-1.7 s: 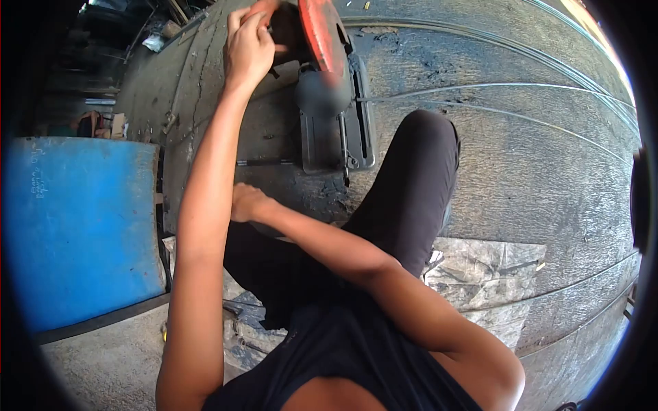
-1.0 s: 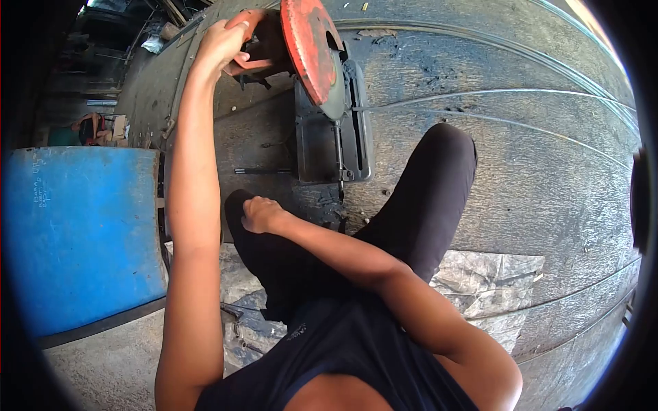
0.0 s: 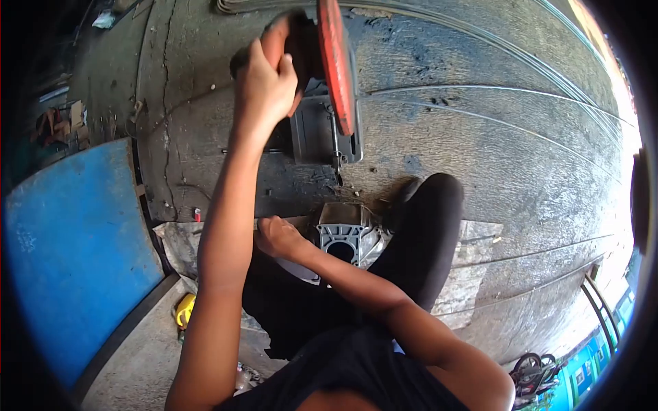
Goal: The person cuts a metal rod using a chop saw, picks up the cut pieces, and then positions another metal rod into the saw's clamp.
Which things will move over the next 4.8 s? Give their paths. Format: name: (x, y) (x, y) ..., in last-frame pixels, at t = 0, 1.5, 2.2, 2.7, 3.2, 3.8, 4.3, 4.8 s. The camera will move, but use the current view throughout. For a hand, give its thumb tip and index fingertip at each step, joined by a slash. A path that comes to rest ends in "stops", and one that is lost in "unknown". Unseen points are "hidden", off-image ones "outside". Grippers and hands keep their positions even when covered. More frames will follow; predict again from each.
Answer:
red chop saw head with handle and blade guard: (314, 60) (276, 26) (313, 38) (312, 85) (314, 144) (321, 154) (323, 152) (325, 151)
left hand: (285, 54)/(263, 40) (290, 71)/(254, 48) (305, 75)/(275, 60) (290, 93)/(277, 52) (296, 120)/(267, 81) (293, 115)/(271, 95) unknown
right hand: (262, 231)/(267, 226) (310, 46)/(321, 11) (332, 52)/(339, 16) (333, 52)/(339, 25) (318, 79)/(327, 58) (321, 102)/(330, 66) unknown

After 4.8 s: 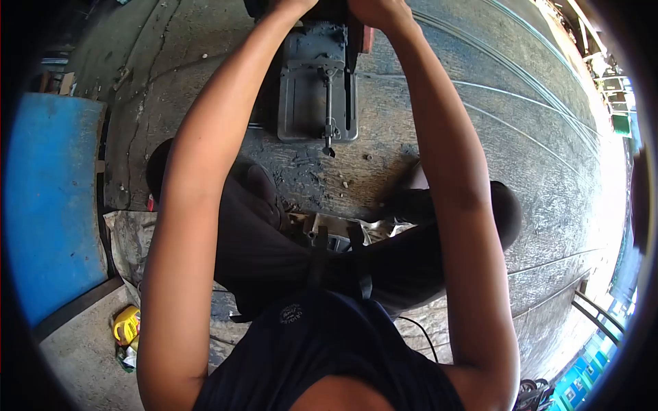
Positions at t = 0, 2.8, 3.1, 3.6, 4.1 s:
red chop saw head with handle and blade guard: (353, 21) hidden outside outside outside

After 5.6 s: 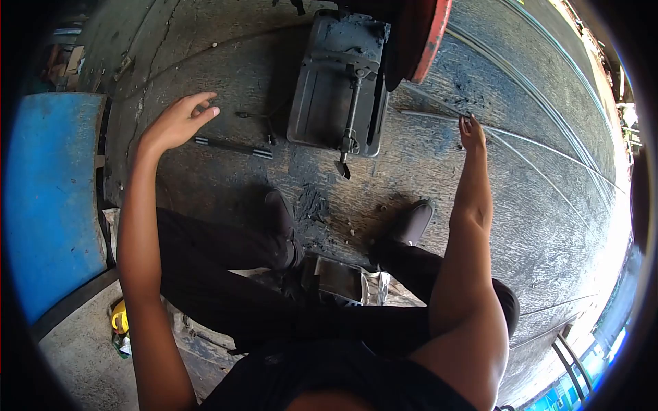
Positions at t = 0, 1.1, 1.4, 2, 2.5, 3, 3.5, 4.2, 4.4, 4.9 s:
left hand: (217, 110)/(212, 96) (229, 114)/(227, 97) (231, 115)/(228, 98) (231, 116)/(227, 99) (225, 120)/(222, 103) (217, 123)/(214, 104) (219, 121)/(216, 104) (164, 112)/(163, 93) stops
right hand: (471, 116)/(468, 116) (460, 104)/(460, 105) (455, 102)/(455, 101) (410, 85)/(410, 85) (405, 85)/(404, 86) (423, 94)/(417, 95) (427, 100)/(423, 98) (255, 168)/(258, 165) (247, 158)/(247, 149) (249, 158)/(250, 154)

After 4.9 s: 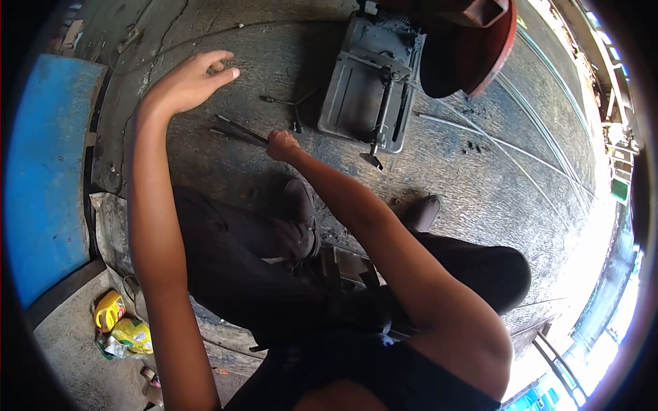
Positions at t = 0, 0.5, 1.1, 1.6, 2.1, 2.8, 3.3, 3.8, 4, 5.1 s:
short cut metal rod: (252, 134) (286, 156) (293, 141) (323, 142) (363, 137) (367, 117) (378, 100) (388, 71) (387, 66) (383, 66)
left hand: (237, 70)/(228, 55) (241, 74)/(229, 53) (243, 80)/(231, 53) (266, 108)/(246, 86) (324, 105)/(328, 110) (320, 97)/(322, 98) (345, 85)/(346, 86) (358, 78)/(359, 80) (355, 82)/(356, 83) (354, 75)/(353, 73)
right hand: (275, 143)/(274, 139) (299, 170)/(302, 178) (319, 166)/(322, 174) (362, 178)/(351, 192) (398, 167)/(386, 179) (430, 146)/(413, 141) (432, 130)/(425, 126) (437, 102)/(431, 99) (436, 92)/(431, 87) (426, 89)/(430, 89)

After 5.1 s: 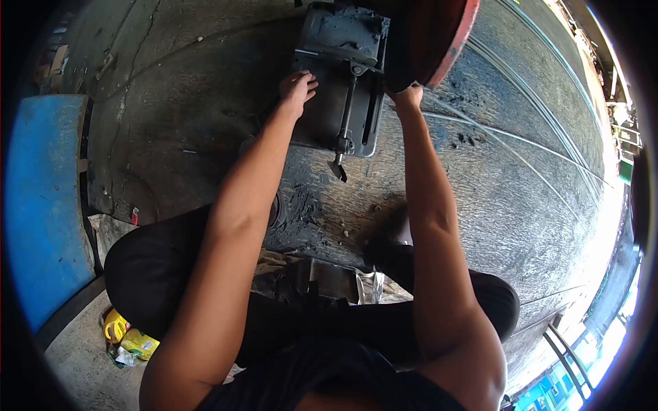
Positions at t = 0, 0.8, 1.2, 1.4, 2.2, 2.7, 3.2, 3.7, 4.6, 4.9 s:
short cut metal rod: (344, 60) (344, 62) (344, 62) (345, 60) (336, 60) (318, 61) (316, 58) (316, 61) (315, 57) (298, 60)
left hand: (310, 76)/(310, 73) (308, 76)/(308, 75) (306, 58)/(306, 60) (315, 52)/(315, 58) (298, 59)/(302, 57) (281, 56)/(284, 49) (283, 53)/(281, 57) (288, 60)/(287, 63) (320, 55)/(317, 56) (297, 55)/(295, 58)
right hand: (399, 80)/(405, 78) (420, 94)/(418, 95) (422, 87)/(414, 92) (427, 89)/(418, 93) (427, 92)/(421, 92) (389, 93)/(395, 90) (385, 95)/(393, 85) (392, 97)/(401, 87) (392, 95)/(400, 89) (396, 89)/(401, 84)

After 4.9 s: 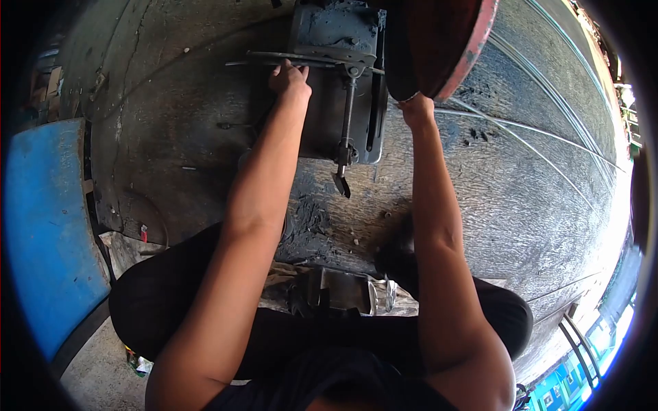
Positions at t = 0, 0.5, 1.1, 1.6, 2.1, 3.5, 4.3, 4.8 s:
short cut metal rod: (288, 64) (282, 67) (283, 70) (274, 74) (272, 78) (318, 86) (321, 88) (319, 82)
left hand: (287, 59)/(286, 61) (282, 61)/(280, 63) (283, 65)/(283, 67) (268, 71)/(268, 72) (266, 74)/(268, 76) (314, 82)/(313, 83) (316, 85)/(311, 84) (324, 80)/(322, 81)
right hand: (400, 87)/(406, 80) (395, 92)/(404, 87) (393, 89)/(388, 90) (421, 83)/(414, 81) (447, 92)/(440, 94) (470, 101)/(464, 101) (448, 93)/(441, 91) (404, 97)/(398, 95)

